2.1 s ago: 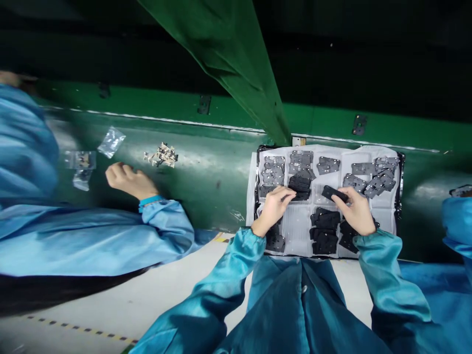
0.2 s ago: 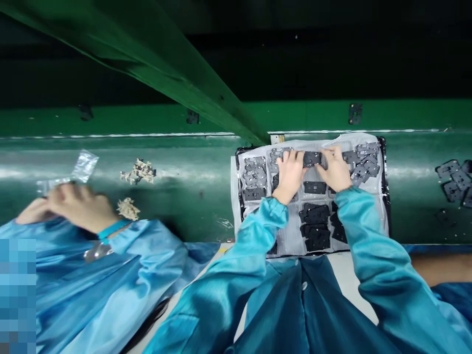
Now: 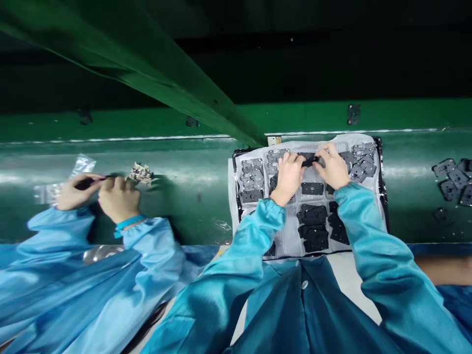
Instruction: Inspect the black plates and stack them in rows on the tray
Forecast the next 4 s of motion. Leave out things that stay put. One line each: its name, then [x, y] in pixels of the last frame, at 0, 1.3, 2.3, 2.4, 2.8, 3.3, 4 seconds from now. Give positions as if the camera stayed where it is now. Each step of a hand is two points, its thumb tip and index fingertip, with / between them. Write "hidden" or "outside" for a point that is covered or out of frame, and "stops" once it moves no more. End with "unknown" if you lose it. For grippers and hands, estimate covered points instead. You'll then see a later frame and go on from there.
black plate: [309, 158] [314, 177] [319, 167] [322, 170] [345, 184] [352, 192] [332, 199]
left hand: [306, 166]/[306, 163] [305, 176]/[310, 174] [311, 166]/[311, 157] [312, 167]/[310, 161] [320, 174]/[318, 172] [324, 178]/[321, 180] [311, 191]/[308, 189]
right hand: [314, 163]/[313, 158] [323, 178]/[317, 177] [330, 170]/[330, 186] [331, 171]/[331, 188] [400, 211]/[404, 226] [405, 212]/[410, 225] [407, 221]/[406, 236]

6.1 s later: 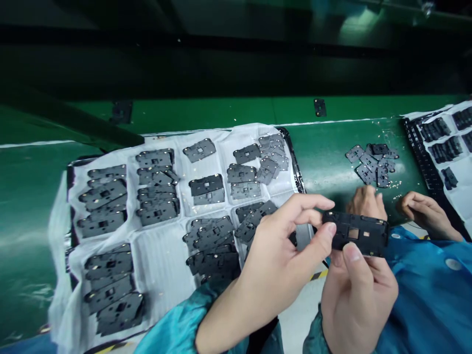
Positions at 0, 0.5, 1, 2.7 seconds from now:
black plate: [356, 234] [357, 245] [361, 260] [325, 242]
left hand: [330, 226]/[332, 209] [328, 230]/[327, 220] [312, 246]/[330, 248] [307, 236]/[303, 225]

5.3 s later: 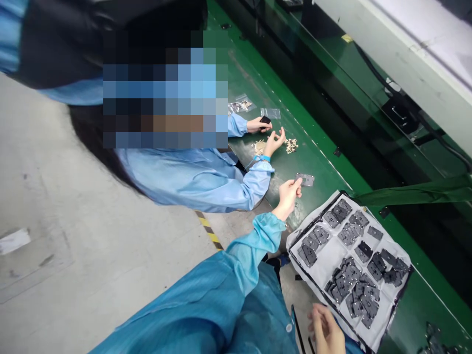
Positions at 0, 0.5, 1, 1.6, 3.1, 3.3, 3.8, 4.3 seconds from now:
black plate: [305, 180] [299, 180] [300, 183] [300, 186] [373, 321] [378, 313] [334, 242] [391, 275]
left hand: [301, 180]/[296, 188] [298, 181]/[292, 190] [299, 183]/[290, 192] [299, 185]/[290, 194] [355, 304]/[335, 296] [365, 301]/[341, 293] [324, 236]/[307, 240] [373, 264]/[354, 264]

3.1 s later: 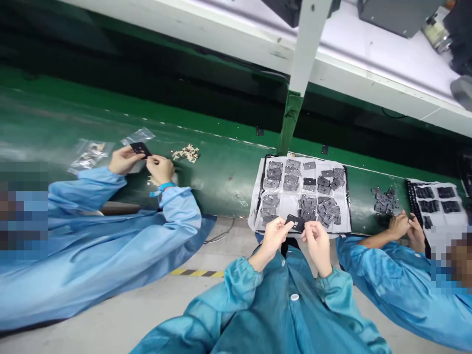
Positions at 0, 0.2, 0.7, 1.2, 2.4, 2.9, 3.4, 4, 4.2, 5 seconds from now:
black plate: [310, 181] [310, 181] [310, 181] [310, 181] [306, 178] [308, 173] [307, 175] [303, 173] stops
black plate: [296, 223] [292, 216] [246, 200] [298, 188] [364, 202] [338, 191] [347, 204] hidden hidden [354, 208]
left hand: [292, 222]/[283, 229] [295, 215]/[284, 224] [240, 201]/[238, 213] [292, 187]/[285, 198] [304, 179]/[306, 177] [300, 176]/[302, 175] [307, 178]/[308, 176] [305, 210]/[306, 208] [292, 221]/[292, 219] [304, 188]/[306, 186]

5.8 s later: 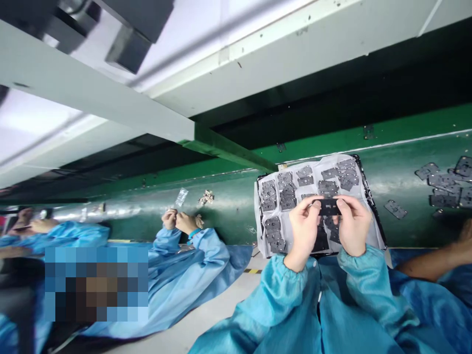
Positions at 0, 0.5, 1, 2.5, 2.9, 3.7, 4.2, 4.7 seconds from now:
black plate: [328, 206] [328, 229] [308, 200] hidden hidden hidden hidden hidden
black plate: hidden hidden [334, 211] [301, 196] [303, 190] stops
black plate: hidden hidden hidden [325, 193] [327, 195] [308, 199] [305, 203] [304, 197]
left hand: [317, 202]/[320, 201] [316, 226]/[320, 224] [306, 202]/[306, 199] unknown
right hand: [338, 201]/[334, 200] [336, 222]/[333, 223] [342, 206]/[341, 207] [308, 192]/[305, 194] [331, 198]/[334, 190] [312, 198]/[314, 195] [311, 200]/[309, 200] [327, 190]/[329, 183]

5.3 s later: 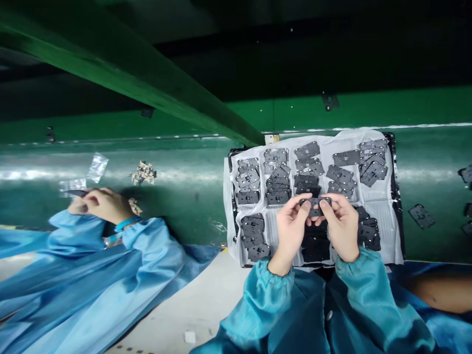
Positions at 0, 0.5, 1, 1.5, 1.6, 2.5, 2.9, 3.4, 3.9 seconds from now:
black plate: [316, 206] [314, 213] [309, 194] hidden hidden hidden hidden hidden hidden
black plate: [345, 158] [345, 158] [347, 160] [350, 182] [349, 183] [341, 144] stops
black plate: hidden hidden hidden [376, 162] [376, 162] [371, 157] [344, 172] [345, 154] [335, 150]
left hand: [307, 202]/[311, 197] [300, 205]/[310, 203] [301, 194]/[305, 190] [338, 172]/[341, 169] [342, 176]/[342, 171] [324, 167]/[332, 160] [339, 171]/[341, 170] [332, 147]/[340, 144] [339, 177]/[344, 174]
right hand: [323, 202]/[322, 199] [326, 204]/[319, 204] [349, 159]/[358, 151] [365, 174]/[369, 169] [364, 177]/[366, 174] [356, 154]/[353, 148] [354, 173]/[354, 174] [358, 146]/[352, 149] [348, 188]/[354, 179]

